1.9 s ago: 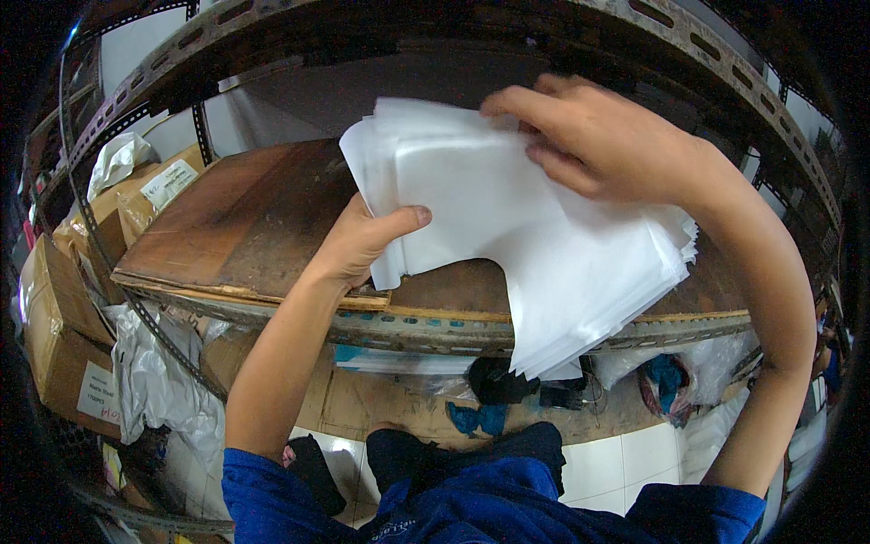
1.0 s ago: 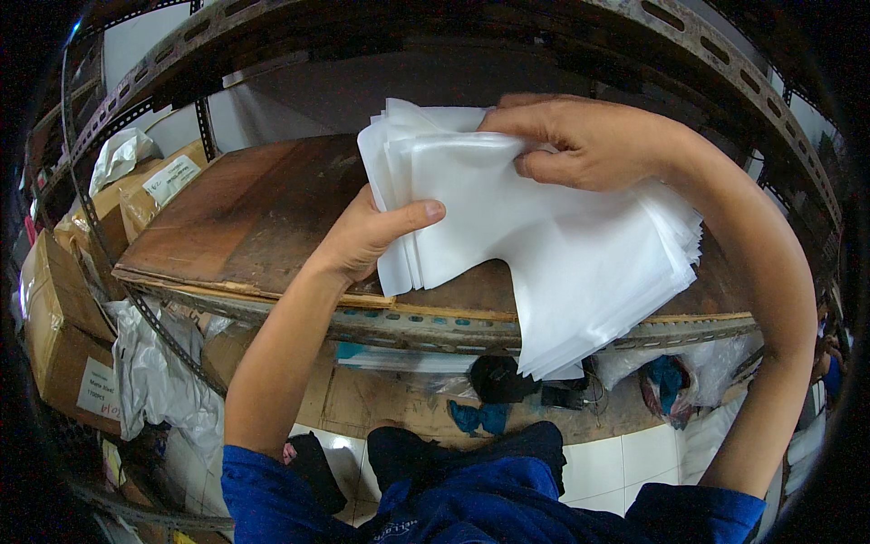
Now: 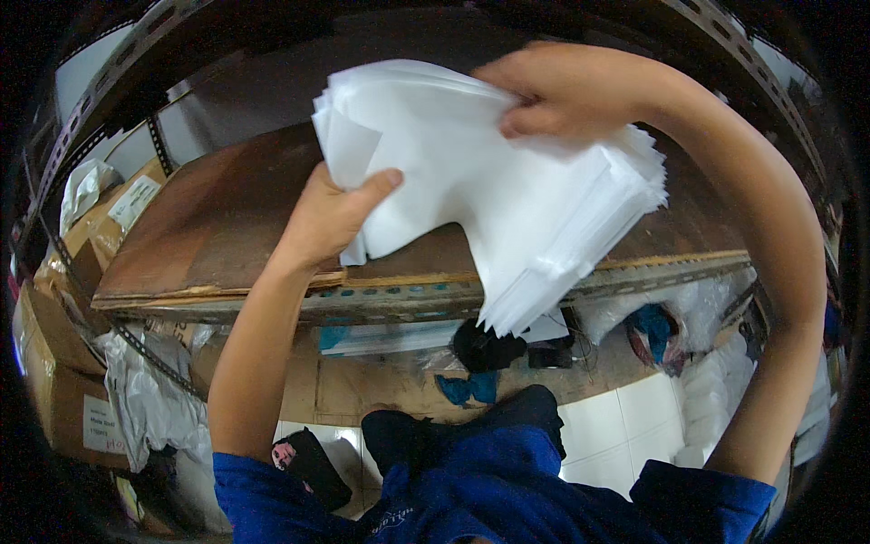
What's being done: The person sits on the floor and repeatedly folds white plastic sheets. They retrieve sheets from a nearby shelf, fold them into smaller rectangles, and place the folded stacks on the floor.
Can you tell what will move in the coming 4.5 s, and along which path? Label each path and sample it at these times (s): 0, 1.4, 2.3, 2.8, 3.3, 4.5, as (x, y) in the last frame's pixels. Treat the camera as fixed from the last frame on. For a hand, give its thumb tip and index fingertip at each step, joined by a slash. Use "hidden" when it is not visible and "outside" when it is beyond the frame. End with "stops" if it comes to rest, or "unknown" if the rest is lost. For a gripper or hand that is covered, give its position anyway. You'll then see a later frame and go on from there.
stack of white plastic sheets: (489, 184) (612, 392) (600, 442) (641, 391) (623, 415) (664, 387)
left hand: (396, 178)/(391, 166) (601, 369)/(600, 366) (533, 381)/(538, 369) (599, 426)/(602, 360) (608, 410)/(628, 379) (644, 383)/(666, 344)
right hand: (521, 135)/(490, 107) (633, 415)/(649, 372) (640, 419)/(632, 409) (690, 397)/(681, 380) (677, 416)/(663, 394) (669, 400)/(671, 390)

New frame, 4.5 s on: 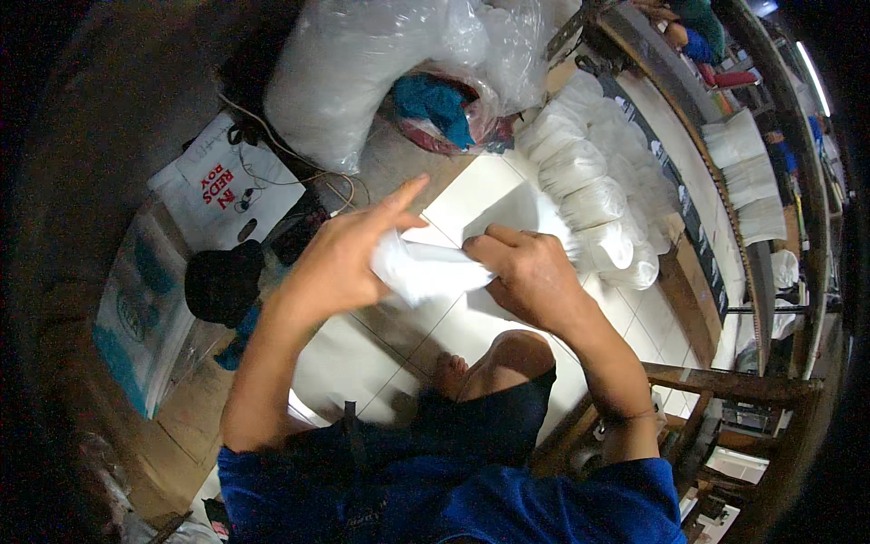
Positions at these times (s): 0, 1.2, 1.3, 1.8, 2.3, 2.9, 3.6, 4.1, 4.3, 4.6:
stack of white plastic sheets: (462, 261) (483, 295) (483, 296) (481, 298) (480, 295) (488, 304) (478, 302) (471, 299) (472, 305) (458, 328)
left hand: (409, 277)/(415, 176) (441, 299)/(439, 270) (442, 304)/(440, 276) (444, 291)/(444, 285) (447, 307)/(446, 279) (433, 302)/(436, 275) (432, 290)/(435, 279) (430, 288)/(430, 282) (431, 290)/(428, 286) (423, 298)/(415, 293)
right hand: (490, 269)/(484, 254) (502, 313)/(514, 282) (499, 315)/(514, 280) (503, 320)/(512, 293) (492, 314)/(505, 283) (439, 300)/(457, 250) (489, 317)/(506, 277) (496, 321)/(501, 300) (512, 329)/(515, 319) (506, 303)/(503, 298)

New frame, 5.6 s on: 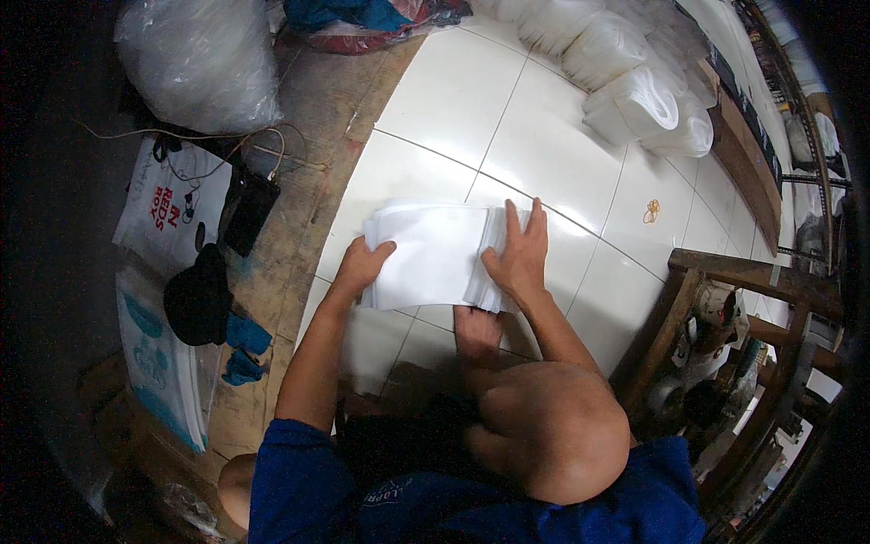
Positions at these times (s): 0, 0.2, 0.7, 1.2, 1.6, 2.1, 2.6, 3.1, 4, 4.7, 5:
stack of white plastic sheets: (446, 256) (445, 253) (430, 252) (438, 252) (437, 250) (451, 256) (429, 249) (429, 252) (438, 255) (441, 260) (447, 263)
plastic sheet with white logo: hidden hidden (355, 252) (329, 243) (254, 246) (395, 252) (398, 245) hidden hidden hidden hidden
left hand: (391, 245)/(381, 244) (390, 242)/(379, 242) (358, 237)/(365, 242) (295, 224)/(295, 228) (236, 219)/(248, 213) (339, 227)/(345, 224) (469, 249)/(446, 229) (459, 249)/(455, 246) (494, 286)/(487, 264) (402, 259)/(367, 245) (410, 256)/(404, 245)
right hand: (485, 251)/(519, 203) (480, 237)/(542, 207) (473, 249)/(529, 215) (477, 249)/(526, 216) (475, 247)/(525, 216) (479, 247)/(526, 216) (477, 249)/(526, 217) (482, 249)/(525, 216) (464, 250)/(529, 207) (477, 255)/(529, 208) (482, 252)/(533, 211)

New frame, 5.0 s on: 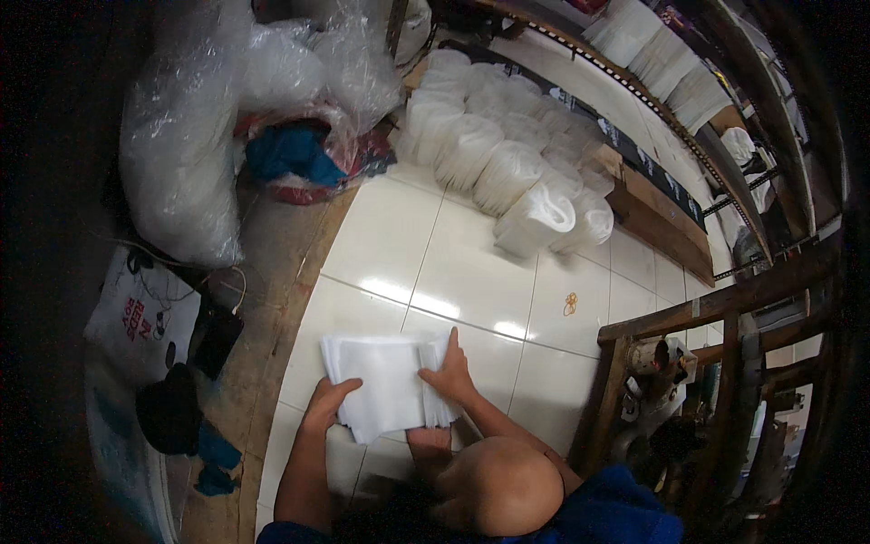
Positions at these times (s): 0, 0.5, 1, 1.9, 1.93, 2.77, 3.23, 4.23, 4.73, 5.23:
stack of white plastic sheets: (390, 385) (392, 381) (370, 335) (414, 347) (414, 350) (417, 337) (409, 336) (416, 334) (437, 339) (438, 328)
left hand: (357, 382)/(352, 373) (351, 379)/(346, 371) (331, 377)/(357, 344) (372, 373)/(367, 341) (377, 376)/(369, 340) (385, 361)/(376, 345) (388, 369)/(370, 333) (384, 363)/(375, 339) (385, 371)/(376, 343) (388, 379)/(377, 344)
right hand: (420, 372)/(459, 330) (420, 367)/(459, 329) (401, 367)/(403, 295) (446, 349)/(425, 315) (447, 351)/(424, 313) (443, 342)/(421, 306) (421, 343)/(418, 287) (435, 343)/(424, 332) (433, 377)/(412, 348) (404, 364)/(387, 349)

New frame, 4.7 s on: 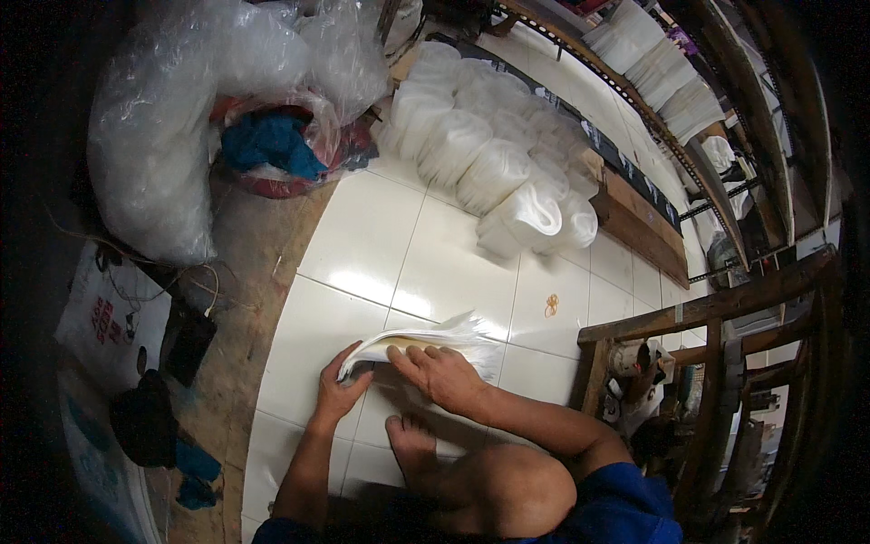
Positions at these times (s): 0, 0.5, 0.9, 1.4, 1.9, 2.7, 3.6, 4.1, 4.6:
left hand: (369, 375)/(359, 346) (372, 384)/(361, 348) (367, 380)/(366, 353) (353, 377)/(359, 359) (360, 379)/(342, 341) (365, 374)/(350, 337) (373, 371)/(366, 345) (374, 378)/(367, 346) (380, 389)/(368, 346)
right hand: (422, 383)/(401, 354) (392, 371)/(375, 355) (393, 374)/(377, 359) (426, 336)/(410, 313) (419, 368)/(386, 344) (429, 355)/(405, 320) (440, 365)/(429, 351) (436, 371)/(413, 349) (402, 378)/(377, 371)

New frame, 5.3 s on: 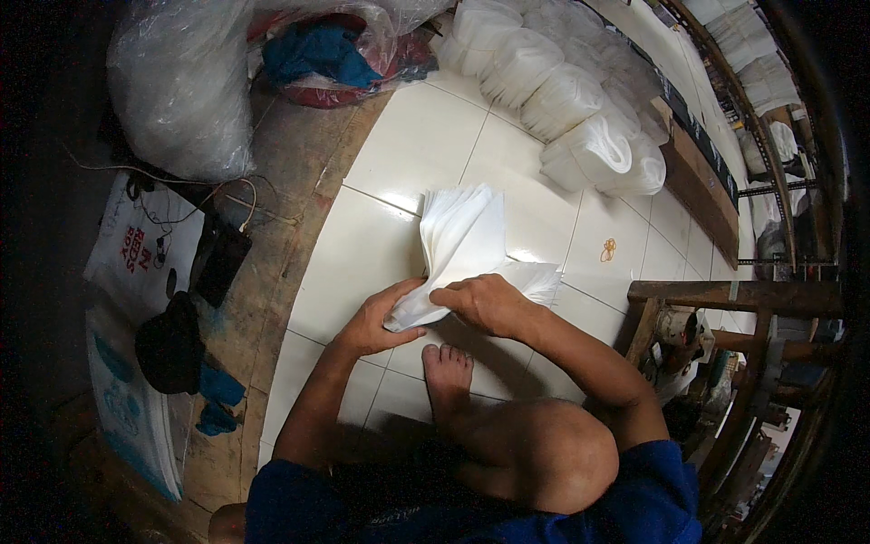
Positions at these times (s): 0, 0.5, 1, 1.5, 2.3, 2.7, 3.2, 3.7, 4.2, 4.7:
stack of white plastic sheets: (469, 275) (478, 290) (482, 304) (465, 315) stops
smaller bunch of white plastic sheets: hidden hidden (455, 252) (404, 230) (363, 232) (363, 257) (366, 279) stops
left hand: (422, 334)/(420, 283) (442, 300)/(436, 293) (421, 279)/(419, 278) (395, 246)/(389, 243) (342, 220)/(349, 217) (320, 255)/(329, 232) (332, 314)/(320, 288) (349, 321)/(320, 278) (347, 300)/(334, 281) (355, 307)/(356, 299)
right hand: (455, 309)/(442, 297) (455, 329)/(445, 320) (493, 324)/(481, 308) (495, 330)/(480, 319) (489, 316)/(472, 302) (491, 318)/(478, 305) (495, 313)/(479, 302) stops

